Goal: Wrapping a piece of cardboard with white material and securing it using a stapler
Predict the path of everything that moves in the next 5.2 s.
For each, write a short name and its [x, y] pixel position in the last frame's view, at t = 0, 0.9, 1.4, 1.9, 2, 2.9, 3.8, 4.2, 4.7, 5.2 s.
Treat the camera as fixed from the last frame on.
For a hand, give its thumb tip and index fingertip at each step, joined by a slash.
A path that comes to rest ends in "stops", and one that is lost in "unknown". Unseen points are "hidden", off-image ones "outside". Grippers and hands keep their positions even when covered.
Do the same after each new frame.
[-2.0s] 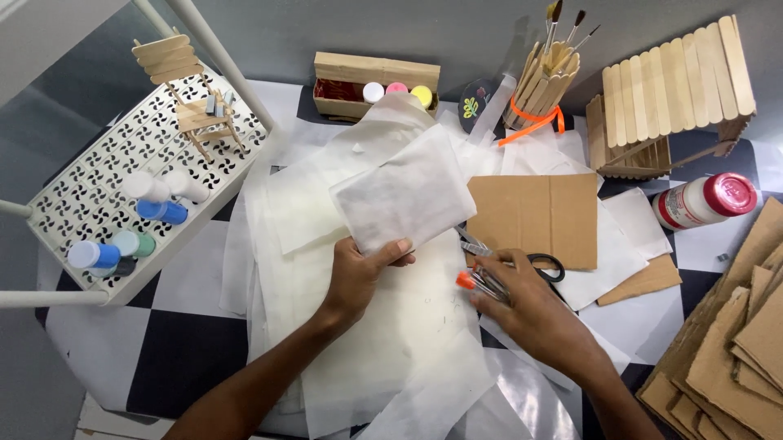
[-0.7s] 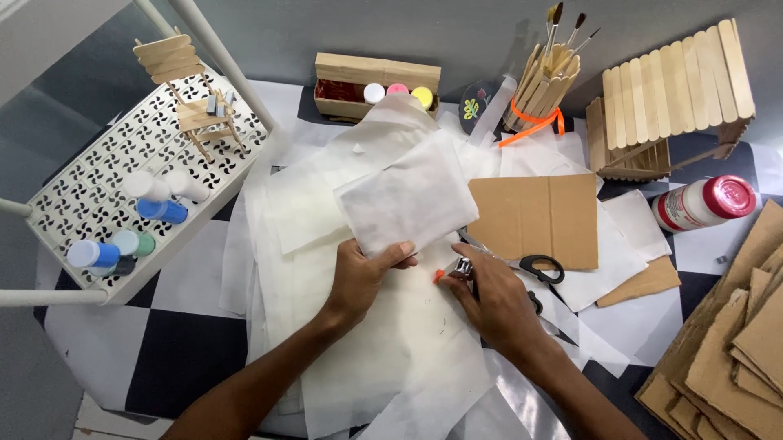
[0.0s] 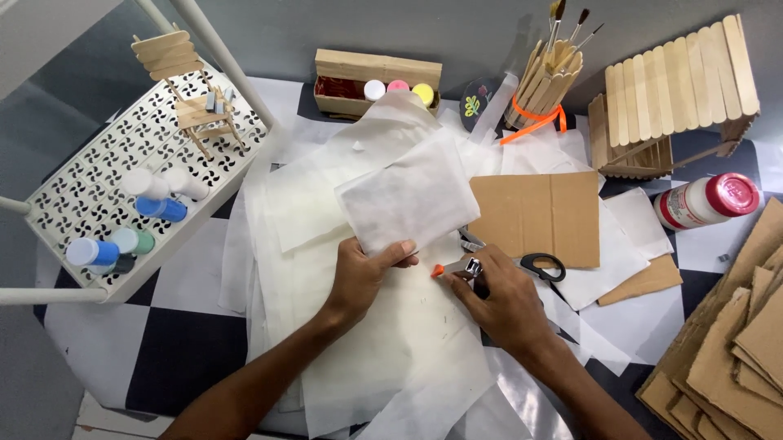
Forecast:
white fabric-wrapped pad: [407, 196] [408, 196] [411, 200] [427, 209] [427, 211] [433, 216] [434, 214] [436, 214] [433, 213] [440, 221]
orange-tipped metal stapler: [460, 270] [479, 286] [482, 277] [482, 265] [479, 268] [475, 290] [464, 288] [466, 291] [468, 288] [468, 295]
left hand: [420, 240]/[412, 243] [421, 238]/[414, 241] [424, 245]/[417, 247] [436, 260]/[428, 265] [436, 260]/[429, 268] [433, 270]/[426, 275] [437, 268]/[430, 273] [443, 266]/[436, 271] [440, 265]/[433, 271] [452, 268]/[444, 277]
right hand: [447, 278]/[460, 271] [469, 266]/[453, 287] [477, 249]/[460, 272] [473, 250]/[470, 260] [470, 252]/[469, 259] [468, 260]/[452, 280] [455, 265]/[444, 279] [456, 266]/[443, 278] [465, 261]/[448, 272] [458, 265]/[453, 281]

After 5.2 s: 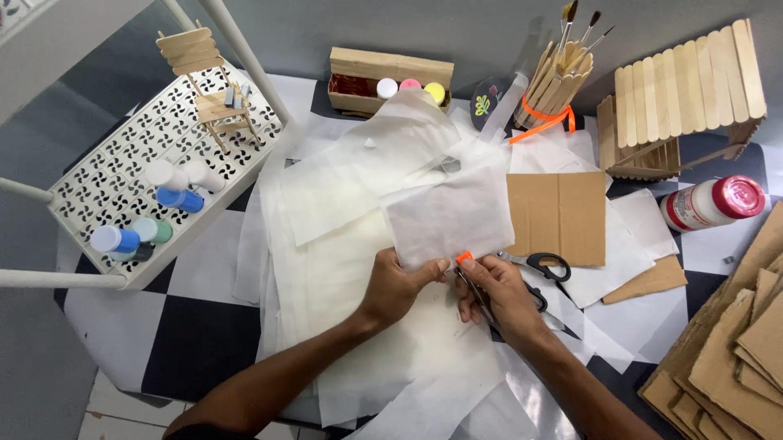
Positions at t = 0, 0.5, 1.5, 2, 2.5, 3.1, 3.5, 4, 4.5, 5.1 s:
white fabric-wrapped pad: [449, 215] [406, 177] [402, 188] [436, 197] [458, 237] [373, 190] [317, 159] [306, 161] [301, 160] [353, 177]
orange-tipped metal stapler: [475, 287] [547, 230] [586, 232] [597, 244] stops
white fabric sheet: [406, 330] [406, 330] [406, 330] [406, 330] [406, 330] [406, 330] [406, 330] [427, 275] [489, 248] [496, 291]
left hand: [460, 260]/[451, 269] [416, 229]/[411, 237] [384, 212]/[380, 216] [419, 228]/[413, 219] [395, 220]/[410, 205] [348, 189]/[338, 175] [288, 162]/[272, 148] [271, 159]/[264, 146] [264, 163]/[260, 140] [340, 191]/[328, 183]
right hand: [465, 259]/[459, 275] [525, 228]/[555, 216] [541, 233]/[555, 213] [494, 247]/[503, 215] [494, 267]/[497, 247] [477, 260]/[490, 252] [470, 265]/[482, 272] [518, 230]/[525, 235] [584, 217]/[604, 205] [560, 224]/[567, 201]

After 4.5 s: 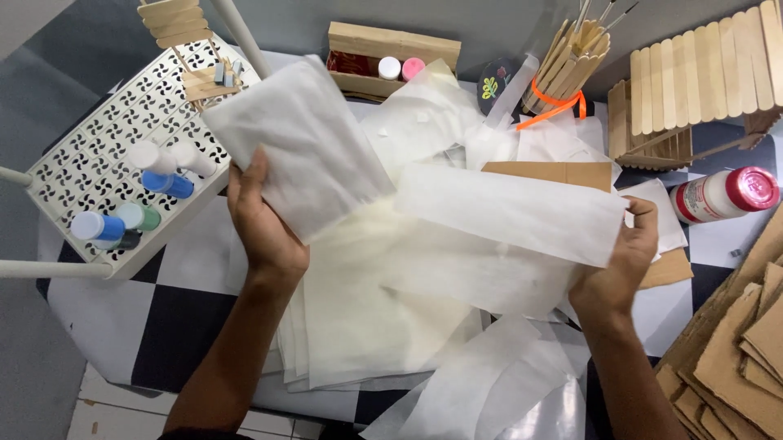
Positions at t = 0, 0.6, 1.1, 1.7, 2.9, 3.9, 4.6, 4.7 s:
white fabric-wrapped pad: [298, 147] [356, 166] [359, 170] [364, 185] [380, 195] [354, 197] hidden hidden
white fabric sheet: [499, 244] [505, 289] [515, 279] [524, 254] [460, 249] [525, 239] [408, 198] [407, 194]
left hand: [258, 151]/[254, 125] [341, 181]/[328, 173] [338, 173]/[333, 161] [351, 177]/[368, 188] [357, 171]/[356, 161] [339, 176]/[308, 138] [346, 176]/[347, 152] [341, 174]/[341, 148]
right hand: [597, 212]/[619, 199] [571, 219]/[579, 194] [584, 228]/[581, 211] [615, 208]/[613, 182] [514, 218]/[529, 205] [592, 208]/[599, 197] [577, 203]/[581, 190] [579, 203]/[599, 183]

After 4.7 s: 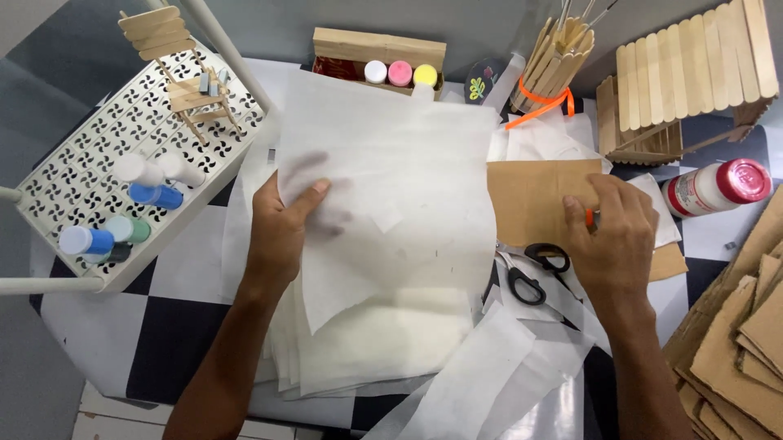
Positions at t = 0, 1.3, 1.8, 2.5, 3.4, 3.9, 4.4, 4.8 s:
white fabric sheet: [391, 198] [349, 153] [404, 194] [438, 202] [457, 198] [428, 222] [416, 212] [433, 222]
creased brown cardboard rectangle: [541, 203] [576, 175] [559, 229] [438, 292] [441, 267] [424, 241] [423, 228] [430, 240]
left hand: [325, 180]/[325, 155] [281, 165]/[271, 138] [333, 182]/[307, 173] [356, 205]/[389, 183] [421, 256]/[416, 214] [405, 227]/[393, 191] [389, 213]/[373, 179] [396, 219]/[382, 183]
right hand: [567, 201]/[586, 180] [645, 179]/[673, 171] [634, 202]/[632, 166] [511, 263]/[503, 241] [505, 244]/[538, 201] [473, 251]/[486, 208] [496, 232]/[522, 191] [488, 208]/[510, 189]

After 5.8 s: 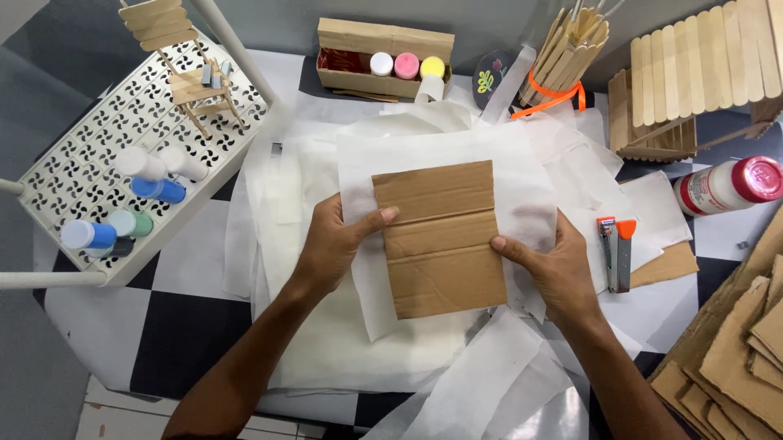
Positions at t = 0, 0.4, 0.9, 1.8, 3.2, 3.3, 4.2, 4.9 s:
orange-tipped metal stapler: [617, 254] [617, 254] [617, 254] [617, 254] [580, 271] [581, 272] [571, 345] [571, 345]
white fabric sheet: [445, 225] [440, 217] [446, 221] [446, 204] [436, 197] [436, 197] [459, 212] [465, 216]
creased brown cardboard rectangle: [440, 240] [437, 231] [444, 235] [438, 207] [433, 198] [432, 198] [452, 214] [455, 215]
left hand: [405, 206]/[395, 201] [397, 201]/[389, 192] [397, 207]/[390, 187] [405, 204]/[385, 194] [392, 203]/[388, 179] [392, 202]/[388, 180] [417, 208]/[402, 190] [423, 218]/[403, 198]
right hand: [480, 239]/[507, 213] [474, 248]/[505, 205] [482, 251]/[508, 202] [550, 210]/[568, 195] [547, 235]/[550, 222] [548, 237]/[551, 222] [557, 227]/[578, 178] [501, 259]/[517, 227]

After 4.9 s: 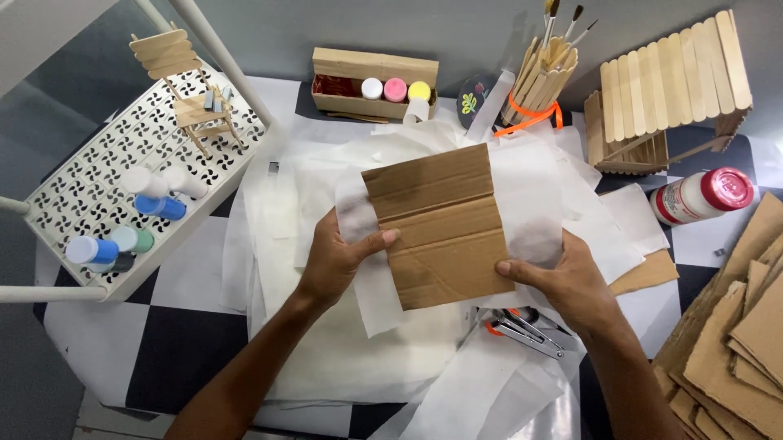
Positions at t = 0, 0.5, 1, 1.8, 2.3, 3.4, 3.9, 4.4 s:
white fabric sheet: [449, 229] [463, 222] [459, 217] [450, 217] [433, 191] [467, 225] [476, 216] [462, 222]
creased brown cardboard rectangle: [439, 227] [450, 215] [447, 210] [440, 205] [408, 171] [477, 228] [492, 234] [486, 239]
left hand: [408, 230]/[390, 212] [429, 250]/[406, 229] [418, 246]/[398, 232] [409, 240]/[394, 221] [386, 220]/[366, 211] [285, 197]/[350, 191] [372, 228]/[377, 203] [380, 234]/[385, 227]
right hand: [484, 268]/[500, 239] [493, 259]/[512, 234] [495, 252]/[518, 233] [482, 262]/[499, 232] [536, 237]/[521, 240] [535, 247]/[539, 240] [560, 241]/[562, 237] [551, 239]/[539, 222]

